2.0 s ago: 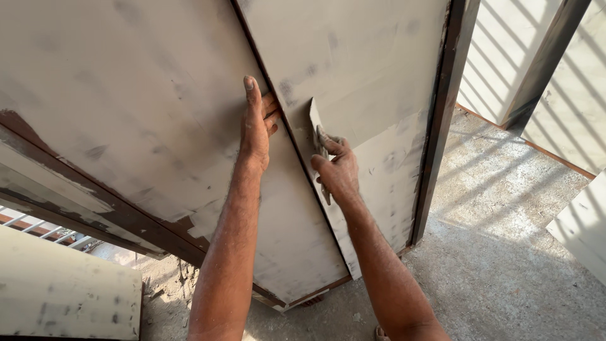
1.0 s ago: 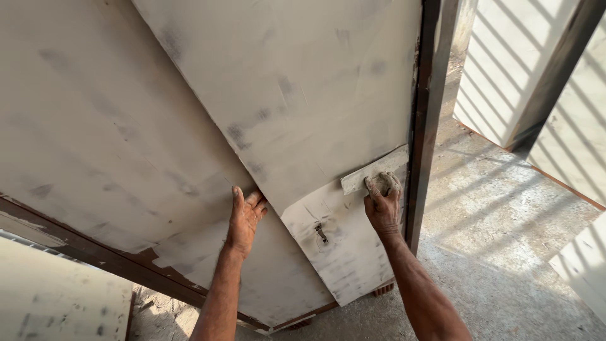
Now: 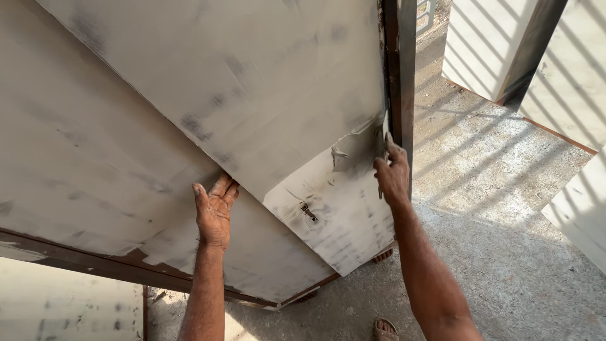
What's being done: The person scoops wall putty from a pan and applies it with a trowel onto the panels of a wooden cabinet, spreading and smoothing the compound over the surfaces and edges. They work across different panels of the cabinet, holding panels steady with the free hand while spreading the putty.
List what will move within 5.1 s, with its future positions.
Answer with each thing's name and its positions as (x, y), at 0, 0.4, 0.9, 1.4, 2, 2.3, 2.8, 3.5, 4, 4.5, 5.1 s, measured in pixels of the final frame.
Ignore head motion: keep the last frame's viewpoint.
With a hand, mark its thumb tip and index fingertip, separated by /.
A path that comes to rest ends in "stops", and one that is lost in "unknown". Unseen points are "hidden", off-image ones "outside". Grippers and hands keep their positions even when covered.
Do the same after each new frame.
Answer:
putty-covered metal scraper blades: (385, 147) (350, 166) (282, 207) (345, 213) (389, 132) (355, 155) (289, 202) (352, 230) (359, 168) (360, 194) (341, 194)
cabinet door with lock cutout: (308, 142) (305, 152) (305, 159) (302, 156) (303, 147) (306, 153) (312, 161) (314, 157) (322, 165) (336, 200) (334, 181)
left hand: (193, 187)/(228, 170) (202, 179)/(232, 163) (205, 175)/(234, 163) (205, 185)/(230, 168) (215, 188)/(234, 170) (220, 187)/(235, 173) (208, 181)/(226, 166) (258, 215)/(258, 199) (301, 232)/(290, 221) (293, 228)/(288, 220) (303, 234)/(300, 227)
right hand: (376, 164)/(382, 147) (339, 185)/(345, 170) (257, 219)/(275, 208) (331, 216)/(354, 202) (379, 148)/(389, 128) (348, 174)/(348, 158) (285, 223)/(288, 199) (351, 256)/(350, 228) (358, 193)/(350, 183) (360, 219)/(353, 201) (348, 207)/(346, 182)

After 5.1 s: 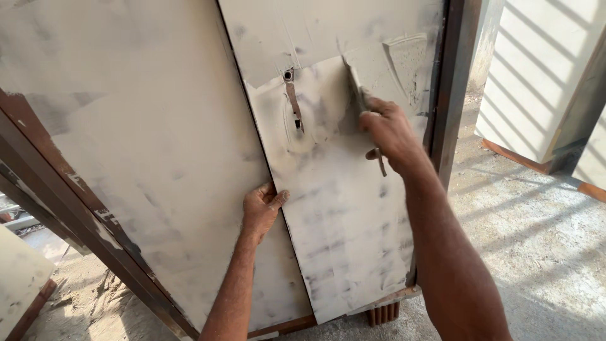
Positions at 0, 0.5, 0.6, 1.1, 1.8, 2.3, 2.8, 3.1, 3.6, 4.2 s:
putty-covered metal scraper blades: (360, 102) (402, 70) (376, 77) (301, 128) (409, 70) (309, 117) (269, 111) (256, 123) (231, 115) (371, 176)
cabinet door with lock cutout: (348, 133) (353, 128) (354, 133) (356, 137) (358, 130) (361, 138) (364, 139) (366, 139) (366, 141) (357, 144)
left hand: (288, 194)/(286, 187) (292, 193)/(291, 191) (294, 192)/(293, 192) (294, 192)/(292, 188) (296, 191)/(296, 187) (300, 193)/(298, 186) (302, 208)/(298, 200) (304, 210)/(298, 202) (299, 207)/(295, 197) (300, 217)/(294, 214)
right hand: (367, 117)/(370, 92) (387, 77)/(398, 65) (361, 87)/(378, 71) (301, 145)/(309, 123) (403, 60)/(399, 60) (305, 116)/(301, 105) (242, 111)/(261, 92) (240, 128)/(255, 111) (223, 115)/(231, 99) (373, 211)/(363, 176)

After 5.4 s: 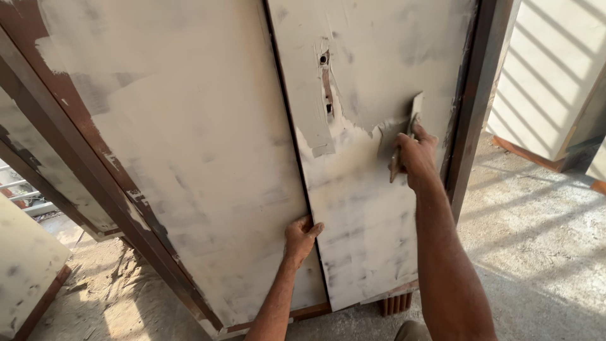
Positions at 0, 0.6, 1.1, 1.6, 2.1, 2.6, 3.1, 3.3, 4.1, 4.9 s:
putty-covered metal scraper blades: (410, 128) (309, 161) (387, 200) (464, 107) (396, 106) (295, 126) (374, 193) (400, 178) (440, 177) (320, 205)
cabinet door with lock cutout: (374, 133) (377, 143) (375, 143) (370, 132) (376, 136) (379, 139) (374, 147) (367, 142) (368, 152) (379, 153)
left hand: (323, 223)/(320, 216) (330, 231)/(327, 229) (324, 225)/(320, 220) (320, 228)/(319, 222) (324, 227)/(321, 224) (327, 226)/(321, 221) (323, 235)/(320, 230) (322, 237)/(319, 233) (320, 241)/(316, 240) (317, 254)/(318, 243)
right hand: (393, 136)/(410, 120) (266, 157)/(305, 137) (377, 205)/(390, 193) (457, 114)/(453, 101) (389, 120)/(388, 104) (285, 150)/(302, 131) (370, 230)/(359, 200) (391, 201)/(379, 176) (422, 194)/(432, 178) (285, 207)/(318, 187)

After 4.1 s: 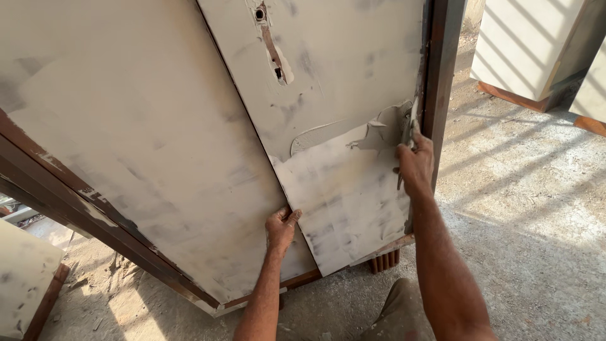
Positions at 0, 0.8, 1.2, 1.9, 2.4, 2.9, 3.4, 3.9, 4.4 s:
putty-covered metal scraper blades: (412, 131) (289, 175) (330, 211) (422, 89) (336, 126) (284, 199) (378, 161) (399, 165) (401, 159)
cabinet door with lock cutout: (336, 114) (347, 113) (345, 114) (337, 101) (342, 106) (348, 111) (338, 114) stops
left hand: (300, 210)/(298, 209) (299, 223)/(299, 212) (292, 237)/(287, 223) (295, 201)/(291, 190) (294, 208)/(294, 190) (287, 222)/(290, 214) (259, 155)/(266, 162) (248, 155)/(270, 158) (250, 155)/(270, 148)
right hand: (394, 151)/(405, 133) (253, 182)/(286, 157) (312, 219)/(330, 200) (410, 109)/(418, 80) (330, 143)/(338, 122) (286, 228)/(293, 203) (370, 185)/(363, 157) (379, 189)/(396, 168) (385, 168)/(397, 154)

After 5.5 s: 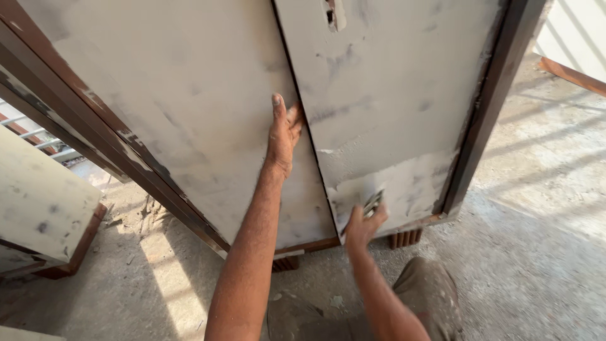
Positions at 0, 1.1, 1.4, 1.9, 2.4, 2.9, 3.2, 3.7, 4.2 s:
putty-covered metal scraper blades: (372, 204) (362, 148) (315, 173) (403, 193) (405, 194) (439, 181) (445, 182) (392, 192) (332, 225)
cabinet door with lock cutout: (388, 95) (387, 89) (388, 91) (369, 99) (343, 124) (344, 133) (348, 136) (363, 153) (382, 163)
left hand: (275, 101)/(294, 100) (288, 95)/(298, 101) (281, 95)/(298, 99) (282, 165)/(311, 164) (293, 204)/(314, 198) (300, 214)/(314, 205) (301, 213)/(317, 205) (294, 212)/(326, 212) (286, 214)/(326, 224)
right hand: (353, 200)/(379, 182) (354, 162)/(364, 148) (311, 198)/(321, 177) (400, 211)/(394, 187) (391, 206)/(395, 184) (416, 205)/(432, 187) (429, 198)/(435, 185) (376, 203)/(388, 193) (306, 236)/(328, 223)

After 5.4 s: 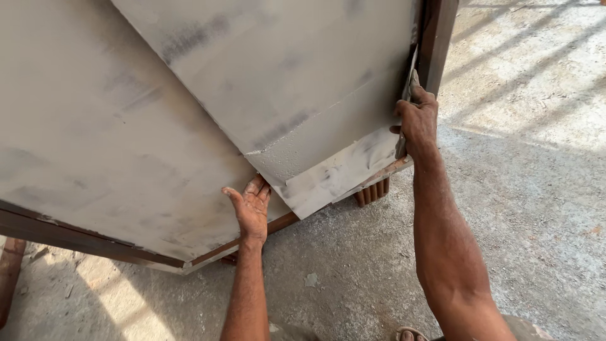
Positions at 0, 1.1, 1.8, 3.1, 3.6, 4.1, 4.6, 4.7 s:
putty-covered metal scraper blades: (410, 87) (368, 179) (381, 148) (378, 185) (405, 132) (320, 189) (299, 243) (333, 235)
cabinet door with lock cutout: (298, 85) (314, 114) (289, 110) (312, 131) (302, 125) (313, 134) (313, 137) (303, 135)
left hand: (224, 194)/(261, 173) (209, 198)/(263, 172) (225, 194)/(267, 200) (232, 197)/(234, 185) (231, 198)/(260, 176) (232, 198)/(262, 185) (222, 198)/(237, 184) (222, 200)/(233, 185)
right hand: (397, 110)/(401, 90) (362, 204)/(368, 171) (368, 166)/(376, 152) (363, 204)/(384, 183) (395, 151)/(394, 136) (320, 209)/(321, 192) (302, 253)/(299, 232) (336, 242)/(331, 221)

